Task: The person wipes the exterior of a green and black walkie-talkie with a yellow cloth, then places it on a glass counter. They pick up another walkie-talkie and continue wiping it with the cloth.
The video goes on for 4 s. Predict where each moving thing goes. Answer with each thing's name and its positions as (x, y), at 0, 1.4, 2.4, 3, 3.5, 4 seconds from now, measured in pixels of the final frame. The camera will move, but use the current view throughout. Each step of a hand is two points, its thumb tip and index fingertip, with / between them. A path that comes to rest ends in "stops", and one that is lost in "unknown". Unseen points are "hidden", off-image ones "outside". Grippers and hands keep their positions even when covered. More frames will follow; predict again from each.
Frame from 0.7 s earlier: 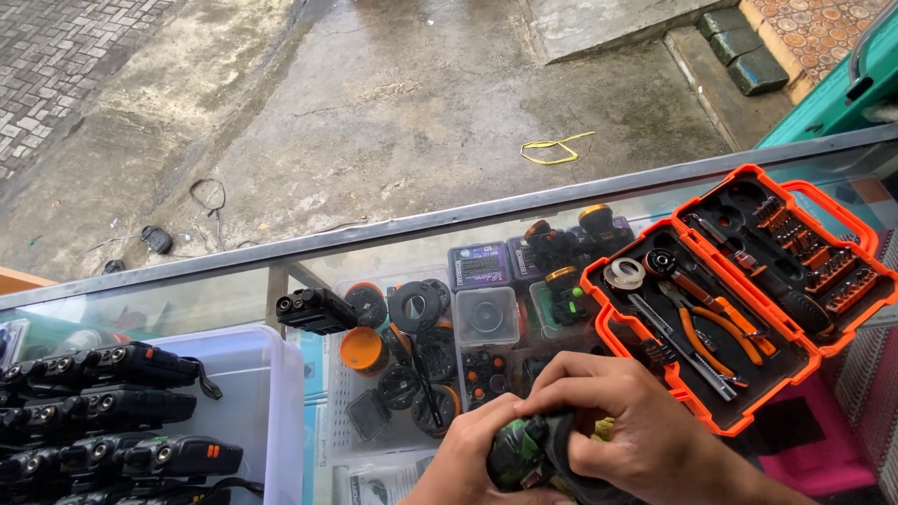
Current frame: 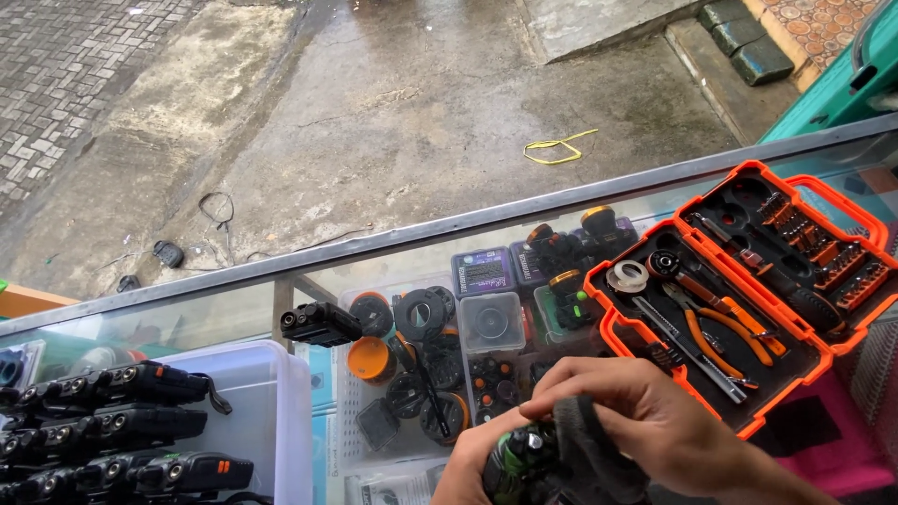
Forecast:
green and black walkie-talkie: (522, 460) (530, 480) (518, 452) (527, 460) (527, 468) (517, 466)
yellow and gray cloth: (592, 452) (610, 440) (591, 440) (586, 445) (593, 461) (586, 459)
left hand: (571, 490)/(572, 419) (550, 490)/(552, 445) (503, 461)/(540, 406) (534, 461)/(533, 393) (537, 482)/(533, 398) outside/(515, 395)
right hand: (565, 410)/(522, 422) (614, 408)/(606, 426) (566, 438)/(529, 413) (565, 454)/(549, 441) (566, 454)/(551, 445) (575, 438)/(542, 424)

